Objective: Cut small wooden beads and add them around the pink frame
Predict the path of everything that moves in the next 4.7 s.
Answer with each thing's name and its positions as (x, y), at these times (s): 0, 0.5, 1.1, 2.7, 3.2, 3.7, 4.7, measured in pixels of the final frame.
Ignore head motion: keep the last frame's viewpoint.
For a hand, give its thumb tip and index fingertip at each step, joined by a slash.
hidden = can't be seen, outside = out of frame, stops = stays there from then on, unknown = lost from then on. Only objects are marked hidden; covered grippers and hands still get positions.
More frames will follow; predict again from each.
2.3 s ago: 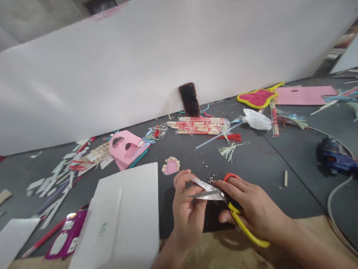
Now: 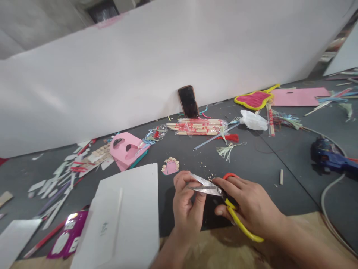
red and yellow scissors: (224, 195) (222, 196) (226, 195) hidden hidden (212, 177) (247, 170)
left hand: (202, 189)/(206, 193) (204, 190)/(209, 198) (244, 201)/(223, 175) (229, 198)/(222, 205) (230, 211)/(217, 205) (216, 198)/(208, 175) (193, 156)/(193, 159)
right hand: (215, 209)/(213, 182) (215, 213)/(211, 181) (223, 197)/(216, 181) unknown

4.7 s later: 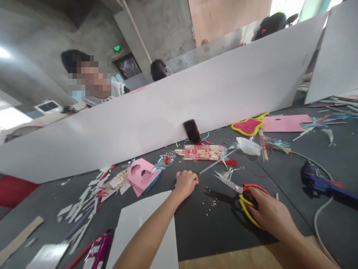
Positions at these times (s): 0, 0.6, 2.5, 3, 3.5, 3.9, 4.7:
red and yellow scissors: (244, 193) (242, 193) hidden hidden hidden (250, 218) (225, 224)
left hand: (197, 180)/(197, 183) (200, 187)/(204, 186) (146, 220)/(152, 219) (148, 208)/(154, 207) (172, 211)/(178, 213) (174, 207)/(180, 209) (196, 207)/(200, 210)

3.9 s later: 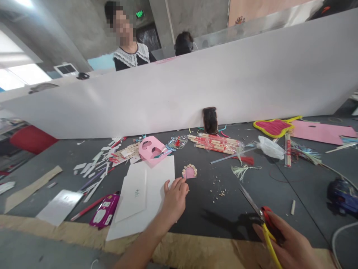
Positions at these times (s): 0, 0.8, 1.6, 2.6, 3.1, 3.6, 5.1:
red and yellow scissors: (263, 220) (236, 218) (238, 221) (235, 217) (239, 213) (239, 206) (232, 215)
left hand: (182, 190)/(188, 193) (211, 195)/(213, 199) (216, 198)/(217, 199) (234, 214)/(225, 191) (276, 241)/(246, 203) (274, 230)/(244, 195) (212, 191)/(215, 195)
right hand: (256, 227)/(256, 216) (233, 228)/(236, 218) (233, 229)/(237, 220) (230, 218)/(234, 226) (235, 223)/(232, 223) (233, 211)/(231, 211) (225, 217)/(229, 215)

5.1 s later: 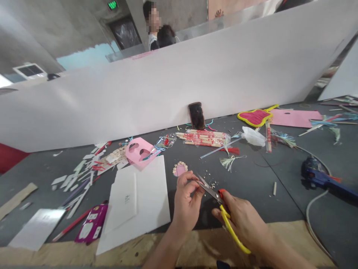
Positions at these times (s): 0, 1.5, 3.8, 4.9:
red and yellow scissors: (222, 204) (226, 200) (240, 180) (241, 184)
short wooden stick piece: (199, 186) (207, 186) hidden hidden
left hand: (201, 184)/(204, 188) (210, 187)/(211, 188) (165, 194)/(171, 187) (195, 193)/(198, 185)
right hand: (215, 207)/(219, 205) (229, 216)/(231, 201) (247, 182)/(249, 182) (274, 143)/(276, 137)

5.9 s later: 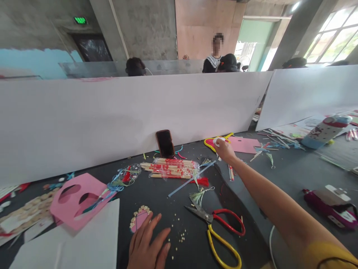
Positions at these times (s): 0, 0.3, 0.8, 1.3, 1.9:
crumpled white tissue: (218, 140) (221, 144) (250, 185) (207, 164) (207, 164)
blue hot glue gun: (265, 204) (265, 204) (265, 204) (268, 205) (272, 206)
left hand: (164, 241)/(168, 228) (165, 237)/(170, 224) (182, 246)/(187, 229) (185, 265)/(189, 236) outside/(179, 266)
right hand: (212, 145)/(214, 141) (219, 146)/(220, 144) (256, 192)/(248, 188) (224, 180)/(221, 171) (277, 212)/(278, 204)

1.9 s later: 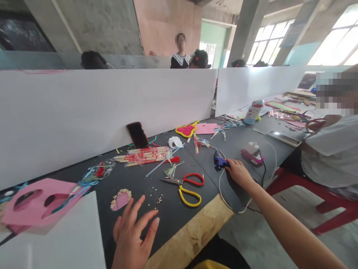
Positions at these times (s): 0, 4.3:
blue hot glue gun: (223, 162) (240, 172)
right hand: (224, 164)/(225, 159) (246, 174)/(241, 168)

